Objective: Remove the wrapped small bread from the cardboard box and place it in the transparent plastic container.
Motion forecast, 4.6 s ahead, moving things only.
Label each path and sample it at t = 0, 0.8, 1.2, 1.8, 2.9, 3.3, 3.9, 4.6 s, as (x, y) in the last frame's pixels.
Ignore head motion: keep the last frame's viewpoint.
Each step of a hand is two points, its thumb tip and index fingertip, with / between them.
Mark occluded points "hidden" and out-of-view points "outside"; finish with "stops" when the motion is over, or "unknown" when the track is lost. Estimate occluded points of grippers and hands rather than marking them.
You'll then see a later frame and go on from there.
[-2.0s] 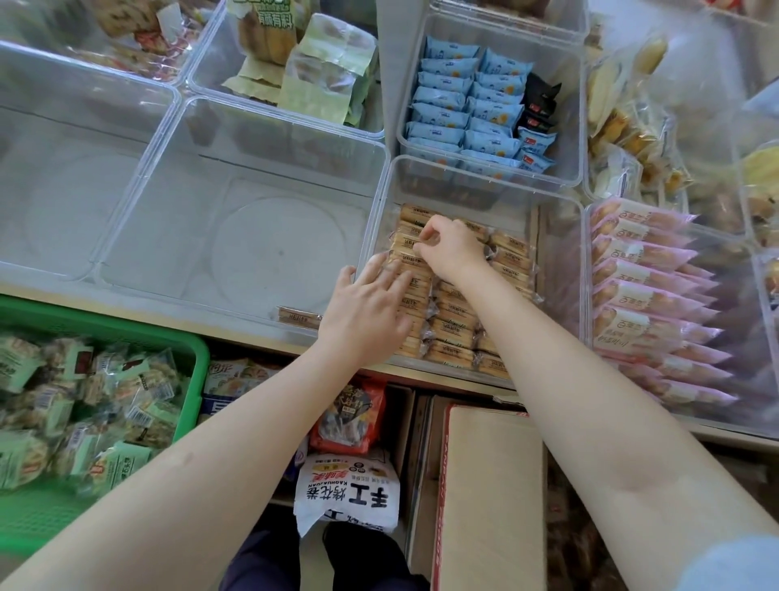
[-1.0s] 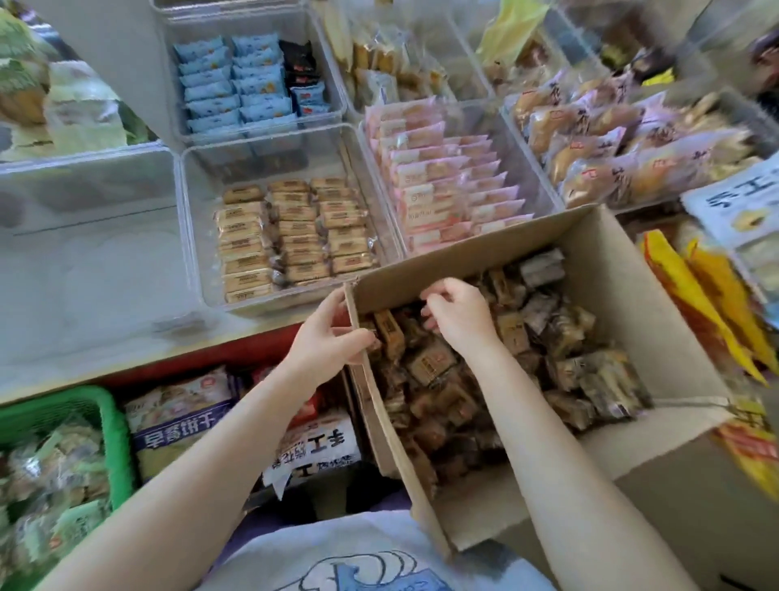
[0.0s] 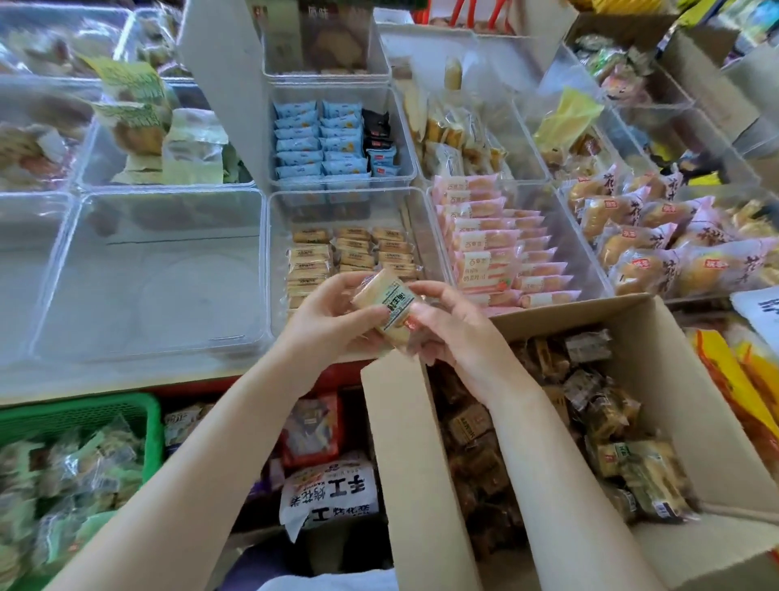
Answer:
wrapped golden small bread: (392, 307) (304, 235) stops
wrapped brown small bread: hidden hidden hidden hidden (451, 335) (262, 319) (242, 327) (231, 325)
left hand: (387, 312)/(377, 282) (295, 293)/(276, 264) (296, 296)/(277, 265) (396, 315)/(376, 285) (438, 320)/(432, 311) (240, 323)/(232, 305) (217, 328)/(230, 317) (204, 314)/(216, 298)
right hand: (410, 305)/(401, 291) (313, 240)/(307, 228) (314, 236)/(313, 232) (488, 294)/(473, 289) (489, 291)/(462, 303) (262, 301)/(270, 276) (246, 321)/(250, 312) (258, 327)/(261, 298)

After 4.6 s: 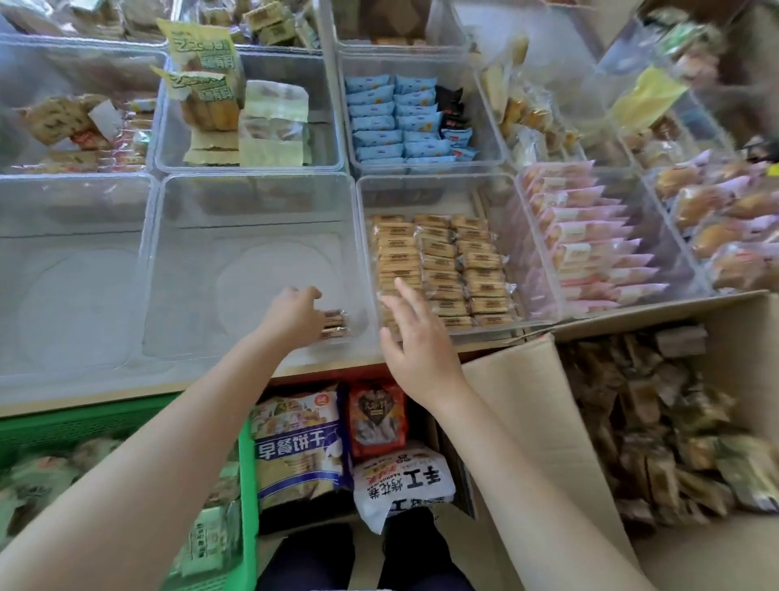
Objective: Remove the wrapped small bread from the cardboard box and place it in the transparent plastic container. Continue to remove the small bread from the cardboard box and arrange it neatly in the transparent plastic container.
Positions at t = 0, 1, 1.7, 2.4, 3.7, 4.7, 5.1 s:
wrapped brown small bread: hidden (616, 362) (395, 294) (333, 308) (324, 276) stops
wrapped brown small bread: hidden hidden hidden hidden hidden (774, 365) (405, 296)
left hand: (313, 307)/(317, 290) (602, 364)/(598, 309) (405, 309)/(383, 276) (321, 301)/(329, 290) (614, 354)/(608, 306) (698, 356)/(681, 314) (365, 261)/(364, 283)
right hand: (390, 326)/(386, 294) (619, 366)/(626, 365) (441, 339)/(481, 259) (355, 306)/(361, 281) (644, 375)/(632, 368) (658, 338)/(640, 346) (453, 296)/(437, 310)

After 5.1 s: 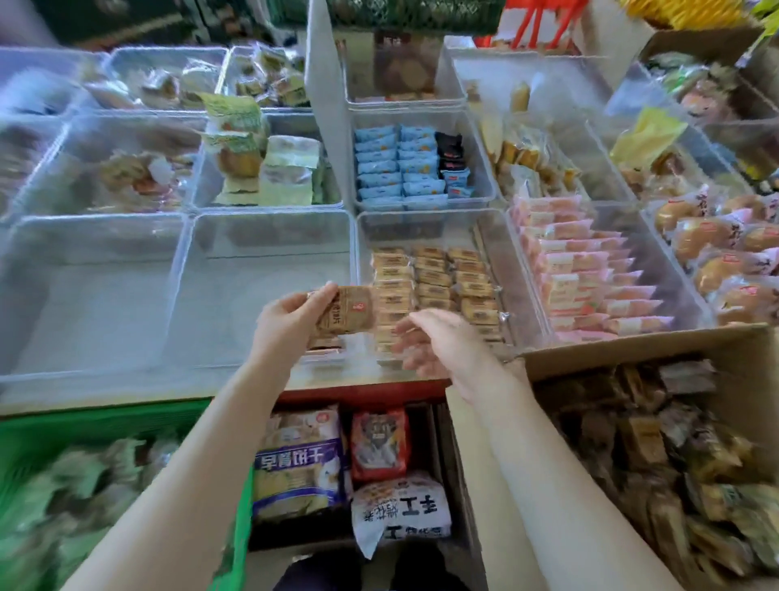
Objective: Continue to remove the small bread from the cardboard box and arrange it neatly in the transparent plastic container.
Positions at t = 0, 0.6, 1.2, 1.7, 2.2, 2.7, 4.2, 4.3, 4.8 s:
wrapped brown small bread: (344, 311) (304, 304) (321, 326) stops
wrapped brown small bread: hidden hidden hidden hidden hidden hidden (431, 326) (384, 318) (297, 274)
left hand: (330, 284)/(331, 303) (298, 314)/(301, 298) (319, 325)/(304, 279) (318, 308)/(321, 294) (311, 314)/(316, 308) (403, 308)/(405, 314) (425, 304)/(427, 317) (374, 300)/(377, 310) (282, 273)/(286, 258)
right hand: (410, 316)/(396, 329) (332, 327)/(344, 303) (336, 335)/(347, 307) (336, 335)/(346, 310) (333, 334)/(343, 310) (483, 338)/(467, 333) (433, 351)/(437, 301) (392, 346)/(396, 288) (322, 279)/(311, 253)

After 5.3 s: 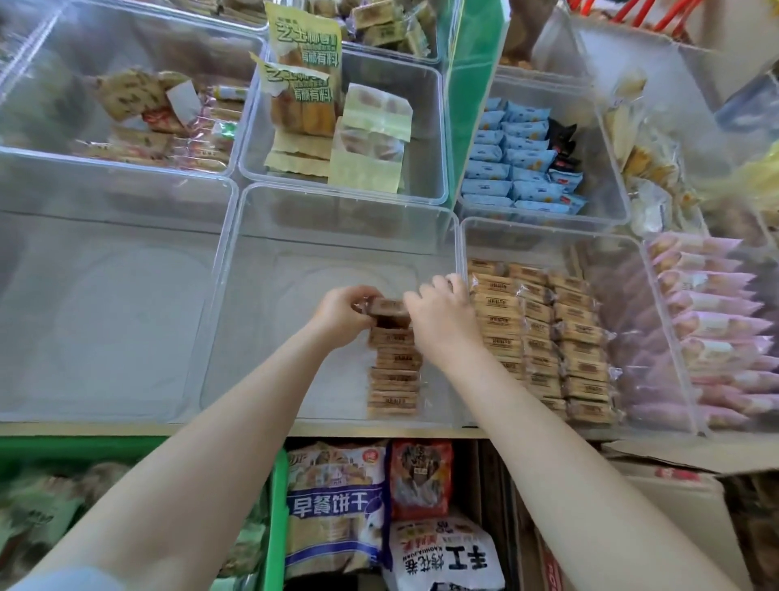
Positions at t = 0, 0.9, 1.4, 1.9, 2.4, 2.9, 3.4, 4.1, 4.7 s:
wrapped brown small bread: hidden hidden hidden (677, 471) (743, 525) (727, 505) (448, 382) (387, 295) (401, 294)
left hand: (370, 322)/(380, 303) (525, 379)/(524, 363) (718, 504)/(711, 448) (713, 503)/(706, 449) (760, 548)/(718, 436) (715, 456)/(683, 461) (423, 360)/(431, 362) (374, 294)/(373, 284) (385, 312)/(370, 282)
right hand: (434, 307)/(417, 303) (658, 447)/(627, 428) (700, 491)/(707, 492) (678, 478)/(684, 471) (777, 505)/(772, 481) outside/(731, 491) (483, 351)/(461, 355) (427, 329)/(463, 279) (431, 329)/(462, 280)

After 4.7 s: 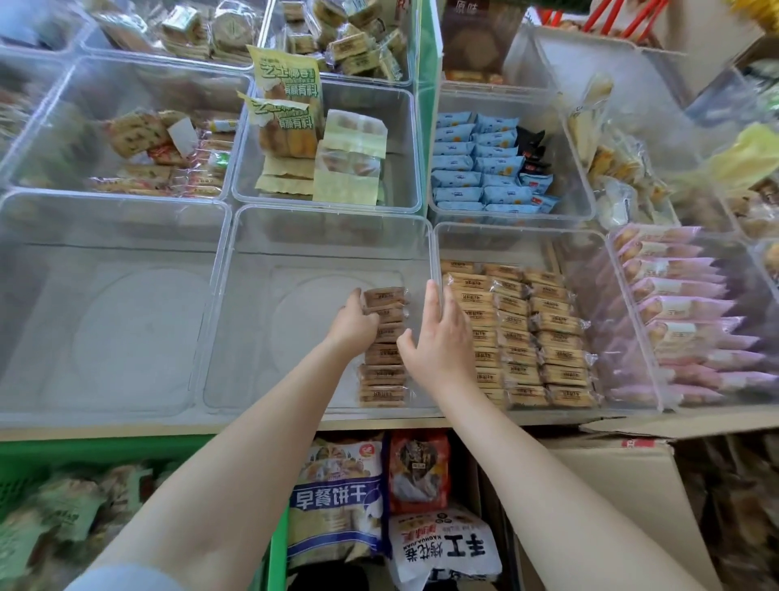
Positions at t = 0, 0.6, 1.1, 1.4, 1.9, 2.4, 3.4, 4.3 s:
wrapped brown small bread: hidden hidden hidden (718, 446) (752, 502) (765, 485) (350, 279) (387, 281)
left hand: (370, 314)/(357, 287) (660, 412)/(664, 401) (760, 482)/(765, 406) (750, 480)/(752, 407) (771, 461)/(763, 417) (771, 494)/(753, 436) (341, 273)/(337, 277) (375, 277)/(370, 266)
right hand: (410, 325)/(436, 279) (771, 455)/(741, 438) (730, 457)/(757, 448) (711, 453)/(738, 442) (766, 484)/(745, 472) (744, 446)/(723, 443) (406, 297)/(428, 267) (407, 312)/(426, 276)

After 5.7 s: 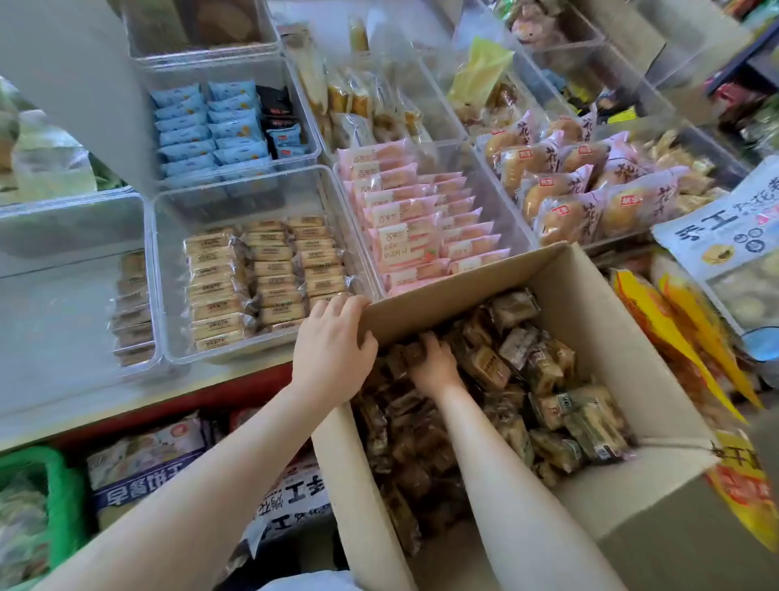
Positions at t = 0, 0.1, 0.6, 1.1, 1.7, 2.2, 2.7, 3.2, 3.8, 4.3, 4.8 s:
wrapped brown small bread: (408, 357) (398, 359) (417, 349) (213, 306) (71, 242) (114, 235) (113, 234) (111, 246) (122, 250) stops
left hand: (366, 331)/(363, 300) (364, 331)/(364, 299) (378, 316)/(366, 290) (179, 289)/(201, 298) (20, 263)/(24, 244) (132, 265)/(125, 265) (115, 283)/(120, 254) (100, 266)/(119, 265) (85, 253)/(125, 263) (151, 274)/(170, 271) (378, 331)/(367, 296)
right hand: (407, 360)/(418, 337) (401, 367)/(408, 336) (400, 370)/(412, 332) (194, 347)/(211, 295) (66, 255)/(66, 226) (121, 244)/(119, 225) (120, 243)/(117, 226) (136, 236)/(133, 235) (128, 294)/(134, 250) (184, 271)/(174, 269) (467, 370)/(495, 349)

